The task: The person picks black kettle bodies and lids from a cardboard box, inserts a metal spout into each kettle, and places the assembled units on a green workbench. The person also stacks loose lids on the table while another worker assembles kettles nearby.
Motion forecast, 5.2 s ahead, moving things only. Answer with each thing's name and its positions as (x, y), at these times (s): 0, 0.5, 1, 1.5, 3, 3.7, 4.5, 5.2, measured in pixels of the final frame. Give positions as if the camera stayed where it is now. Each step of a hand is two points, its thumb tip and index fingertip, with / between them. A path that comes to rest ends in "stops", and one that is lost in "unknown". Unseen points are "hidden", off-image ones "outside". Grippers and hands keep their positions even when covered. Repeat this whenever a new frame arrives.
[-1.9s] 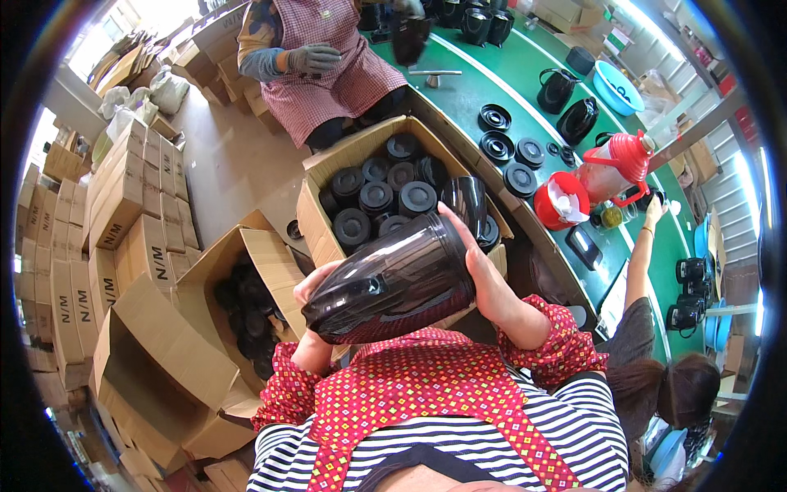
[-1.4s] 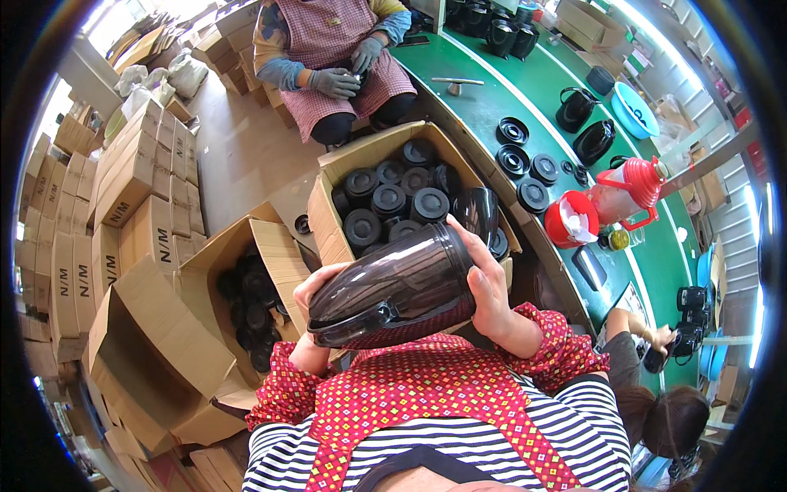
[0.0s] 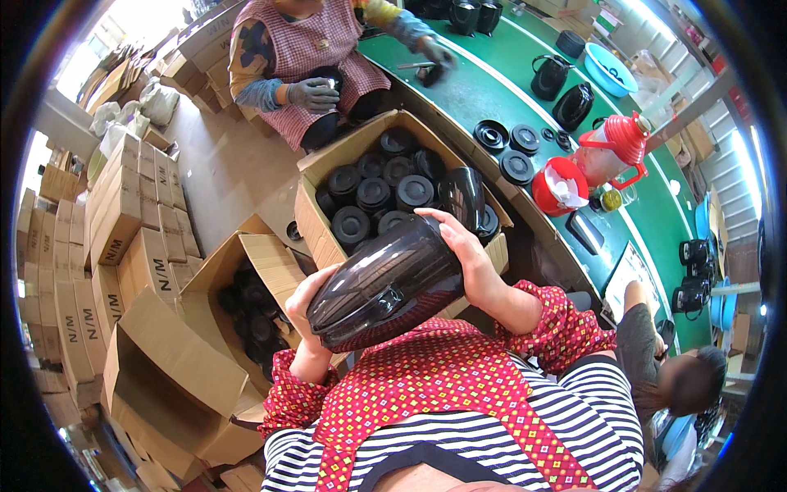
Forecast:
glossy black kettle: (387, 284) (393, 278) (406, 278) (396, 281) (415, 290) (418, 290) (466, 266) (443, 336)
left hand: (343, 288)/(334, 267) (331, 276)/(347, 264) (355, 271)/(351, 251) (325, 264)/(347, 252) (385, 266)/(407, 249) (401, 258)/(423, 247) (426, 292)/(417, 239) (426, 356)/(410, 314)
right hand: (443, 226)/(417, 214) (455, 214)/(413, 186) (443, 216)/(415, 219) (463, 258)/(440, 218) (486, 343)/(462, 246) (485, 329)/(466, 249) (503, 239)/(467, 230) (446, 304)/(443, 310)

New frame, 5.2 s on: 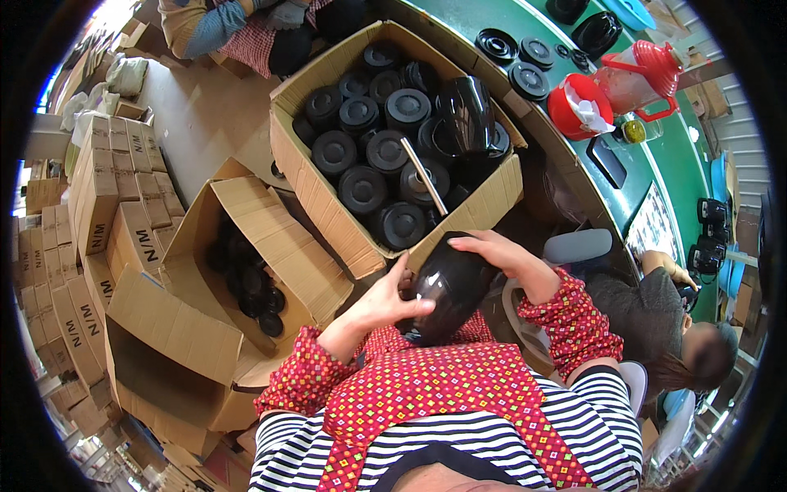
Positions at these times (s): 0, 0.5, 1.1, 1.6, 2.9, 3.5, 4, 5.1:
glossy black kettle: (450, 287) (408, 306) (403, 353) (414, 368) (410, 374) (410, 374) (421, 358) (427, 252)
metal T-handle tool with conical socket: (423, 180) (420, 171) (411, 330) (416, 344) (409, 350) (414, 354) (427, 328) (491, 217)
left hand: (429, 309)/(408, 255) (426, 333)/(373, 281) (410, 379)/(385, 330) (421, 390)/(393, 358) (409, 345)/(406, 348) (421, 344)/(416, 352) (424, 382)/(410, 347) (385, 225)/(411, 227)
right hand: (451, 243)/(447, 248) (421, 182)/(440, 165) (426, 318)/(424, 317) (417, 337)/(421, 343) (410, 362)/(416, 353) (416, 365)/(426, 354) (433, 334)/(439, 327) (465, 227)/(468, 219)

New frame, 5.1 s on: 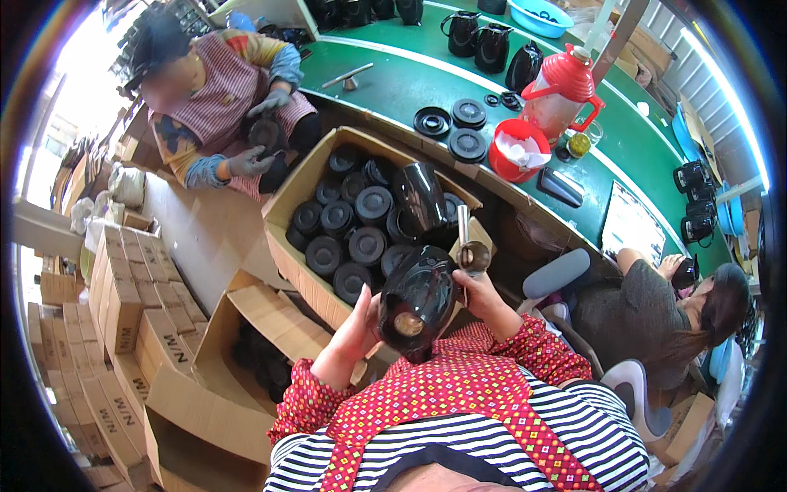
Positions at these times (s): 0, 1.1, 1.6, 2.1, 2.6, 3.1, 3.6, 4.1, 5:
glossy black kettle: (418, 299) (447, 35) (451, 42) (451, 42) (451, 42) (451, 42) hidden hidden hidden
glossy black kettle: (421, 197) (421, 197) (421, 197) (421, 197) (422, 194) (420, 302) (445, 370) (452, 401) (436, 407)
metal T-handle tool with conical socket: (470, 248) (499, 168) (507, 176) (505, 171) (497, 187) (487, 249) (515, 319) (483, 359) (465, 363)
left hand: (373, 286)/(401, 286) (446, 40)/(444, 49) (440, 48)/(420, 44) (407, 195)/(365, 202) (438, 228)/(386, 186) (430, 346)/(389, 306) (445, 414)/(405, 368) (441, 410)/(431, 373) (422, 404)/(427, 386)
right hand: (452, 270)/(454, 263) (485, 177)/(482, 172) (487, 188)/(489, 180) (486, 180)/(485, 184) (476, 193)/(472, 200) (458, 272)/(458, 260) (487, 340)/(485, 329) (465, 372)/(469, 366) (468, 371)/(471, 361)

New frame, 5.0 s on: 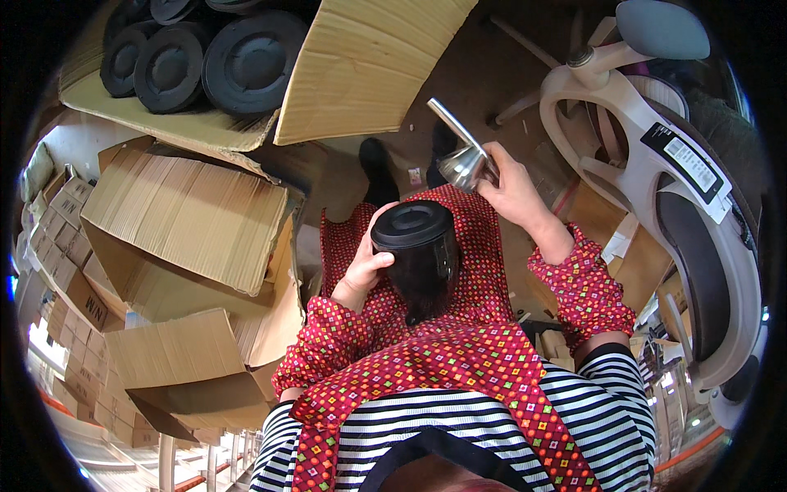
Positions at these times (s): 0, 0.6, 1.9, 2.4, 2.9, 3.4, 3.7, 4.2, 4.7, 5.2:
glossy black kettle: (418, 256) (368, 267) (371, 245) (413, 269) (417, 281) (415, 276) (385, 312) stops
metal T-handle tool with conical socket: (467, 159) outside outside (425, 215) (424, 254) (427, 256) (425, 265) hidden hidden hidden
left hand: (391, 257)/(398, 203) (333, 266)/(362, 196) (396, 256)/(353, 185) (433, 295)/(390, 220) (436, 313)/(398, 234) (428, 315)/(403, 242) (407, 309)/(374, 232) (430, 280)/(426, 235) (414, 254)/(393, 228) (407, 254)/(388, 239)
right hand: (475, 177)/(478, 154) outside outside (431, 190)/(428, 196) (421, 230)/(426, 235) (424, 232)/(423, 243) (421, 240)/(420, 250) (398, 265)/(395, 250) (390, 266)/(393, 254) (390, 260)/(401, 255)

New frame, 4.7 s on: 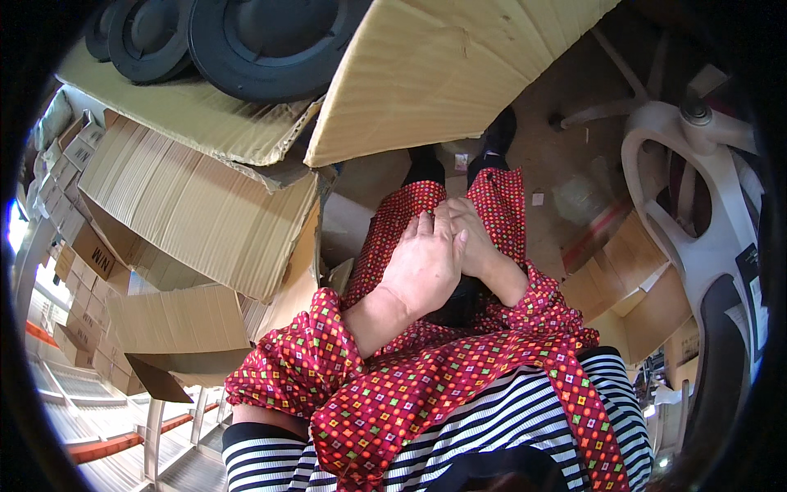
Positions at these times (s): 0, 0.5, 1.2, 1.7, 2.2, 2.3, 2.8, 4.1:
glossy black kettle: (459, 305) (459, 305) (459, 305) (461, 278) (459, 274) (459, 274) (459, 262) hidden
metal T-handle tool with conical socket: hidden hidden (446, 256) (539, 108) hidden hidden hidden hidden
left hand: (459, 236)/(437, 206) (450, 234)/(430, 216) (441, 240)/(406, 182) (475, 288)/(436, 222) (418, 244)/(408, 205) (364, 214)/(385, 195) (404, 202)/(442, 195) unknown
right hand: (427, 242)/(430, 230) (428, 236)/(438, 233) (438, 213)/(448, 222) (562, 117)/(563, 71) unknown

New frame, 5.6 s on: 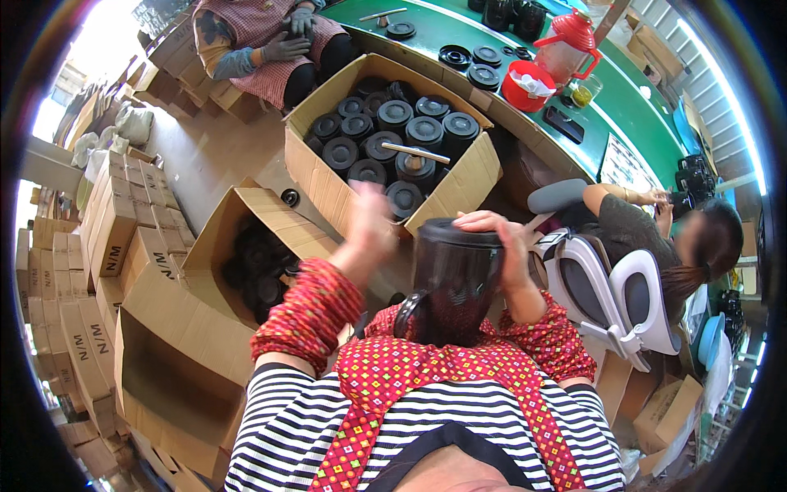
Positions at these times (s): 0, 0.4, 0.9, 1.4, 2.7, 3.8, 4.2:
glossy black kettle: (455, 280) (441, 274) (459, 275) (471, 275) (434, 221) (407, 216) (425, 204)
left hand: (391, 186)/(417, 196) (403, 183)/(454, 203) (416, 189)/(438, 201) (443, 286)/(462, 250) (408, 249)/(362, 198) (319, 205)/(356, 191) (329, 204)/(342, 189)
right hand: (501, 221)/(461, 232) (592, 205)/(546, 180) (496, 199)/(465, 216) (510, 219)/(484, 217) (510, 170)/(479, 156) (464, 253)/(445, 161) (489, 203)/(473, 146)

